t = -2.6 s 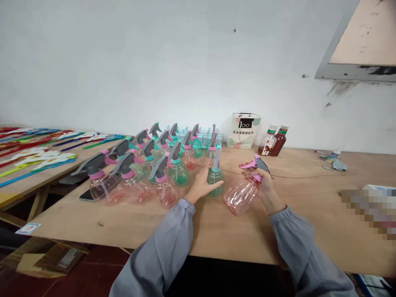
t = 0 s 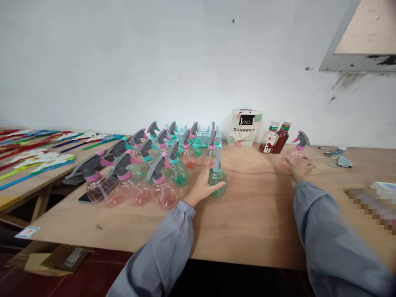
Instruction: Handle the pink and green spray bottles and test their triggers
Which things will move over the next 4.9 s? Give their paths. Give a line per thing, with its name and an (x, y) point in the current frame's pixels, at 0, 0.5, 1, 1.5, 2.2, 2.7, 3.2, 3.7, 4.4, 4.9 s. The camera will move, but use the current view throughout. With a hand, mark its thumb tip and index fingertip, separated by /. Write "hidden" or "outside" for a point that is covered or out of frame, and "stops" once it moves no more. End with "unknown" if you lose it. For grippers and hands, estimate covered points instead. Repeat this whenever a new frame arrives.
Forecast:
green spray bottle: (217, 178) (225, 181) (242, 189) (262, 200) (246, 208) (249, 210) (249, 213) (255, 216) (288, 182) (313, 182)
pink spray bottle: (211, 153) (211, 153) (211, 153) (211, 154) (214, 183) stops
left hand: (223, 182)/(217, 166) (229, 187)/(222, 169) (251, 211)/(238, 184) (216, 153)/(203, 143) (220, 190)/(215, 167) stops
right hand: (285, 153)/(301, 157) (267, 161)/(274, 154) (236, 188)/(235, 159) (253, 170)/(248, 168) (246, 179)/(242, 173) (250, 179)/(246, 174) (247, 183)/(240, 176) (246, 183)/(239, 178) (286, 156)/(286, 156) (301, 170)/(316, 165)

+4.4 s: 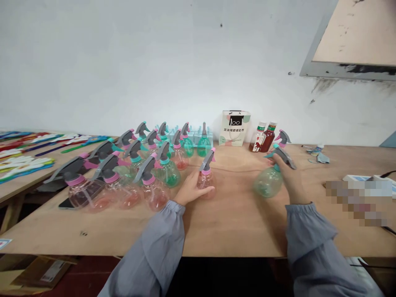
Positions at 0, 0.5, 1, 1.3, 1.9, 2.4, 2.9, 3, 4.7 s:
green spray bottle: (270, 177) (293, 177) (291, 164) stops
pink spray bottle: (206, 181) (206, 181) (206, 180) (206, 180) (236, 188) (241, 187) (237, 187) (236, 186) (224, 178)
green spray bottle: (204, 143) (204, 143) (204, 143) (204, 143) (204, 143) (205, 144) (202, 171) (199, 177) (200, 175)
left hand: (212, 187)/(208, 168) (212, 187)/(208, 169) (212, 187)/(208, 169) (213, 186)/(208, 167) (230, 183)/(228, 171) (211, 143)/(211, 135) (205, 167)/(207, 161) (204, 174)/(207, 167) (208, 184)/(209, 169)
right hand: (271, 154)/(272, 154) (285, 167)/(298, 162) (281, 167)/(297, 161) (286, 165)/(311, 163) (231, 169)/(233, 155) (235, 173)/(234, 157) (237, 162)/(233, 159) (234, 157)/(230, 157) (230, 152)/(228, 150)

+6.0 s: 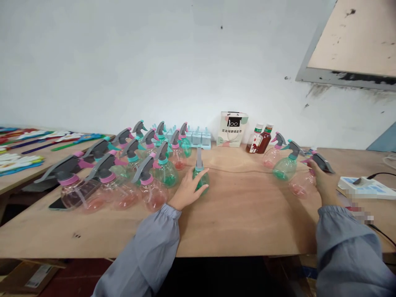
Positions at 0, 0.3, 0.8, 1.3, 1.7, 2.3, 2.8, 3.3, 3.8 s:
green spray bottle: (200, 176) (200, 175) (219, 182) (224, 184) (226, 190) (229, 190) (218, 188) (218, 181) (221, 179)
pink spray bottle: (152, 190) (152, 190) (152, 190) (152, 190) (163, 192) (197, 171) stops
left hand: (205, 184)/(207, 169) (206, 184)/(208, 169) (221, 203)/(229, 187) (147, 190)/(133, 176) (173, 192)/(162, 184) (204, 177)/(194, 164) stops

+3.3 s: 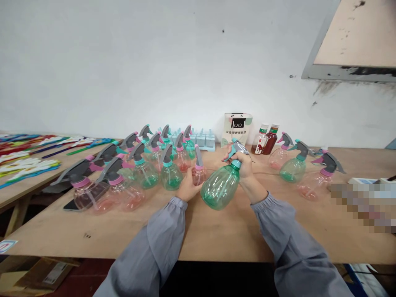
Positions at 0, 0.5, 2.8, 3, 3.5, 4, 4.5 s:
green spray bottle: (222, 183) (225, 181) hidden (265, 156) stops
pink spray bottle: (199, 172) (199, 172) (205, 175) (204, 175) (209, 177) (225, 187) (214, 184)
green spray bottle: (171, 172) (171, 172) (171, 172) (171, 172) (171, 172) (171, 172) (180, 179)
left hand: (207, 182)/(198, 167) (208, 182)/(198, 167) (210, 183)/(202, 167) (211, 183)/(202, 167) (213, 186)/(206, 168) (191, 177)/(182, 166) (184, 168)/(178, 164)

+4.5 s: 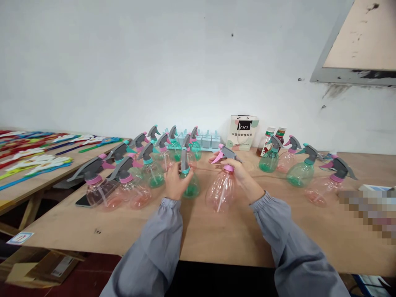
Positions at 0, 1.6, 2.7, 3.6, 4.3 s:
pink spray bottle: (222, 186) (227, 186) (237, 176) hidden (284, 168)
green spray bottle: (189, 180) (197, 182) (197, 181) (196, 182) (208, 183)
left hand: (191, 169)/(185, 165) (202, 175)/(197, 163) (202, 174)/(197, 166) (202, 174)/(197, 166) (211, 183)/(205, 165)
right hand: (220, 162)/(214, 155) (229, 161)/(222, 156) (235, 151)/(233, 152) unknown

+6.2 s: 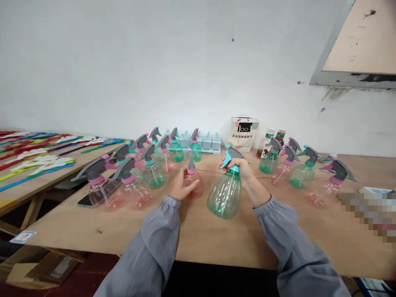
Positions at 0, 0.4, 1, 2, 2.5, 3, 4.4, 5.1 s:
green spray bottle: (226, 191) (228, 188) (229, 183) (278, 185) (300, 186) stops
pink spray bottle: (193, 180) (193, 179) (193, 179) (193, 179) (193, 179) (196, 180) (225, 186) (224, 184)
green spray bottle with pink collar: (196, 148) (196, 148) (196, 148) (196, 148) (196, 148) (196, 148) (195, 171) (194, 182)
right hand: (228, 166)/(225, 161) (230, 165)/(226, 159) (235, 161)/(232, 157) unknown

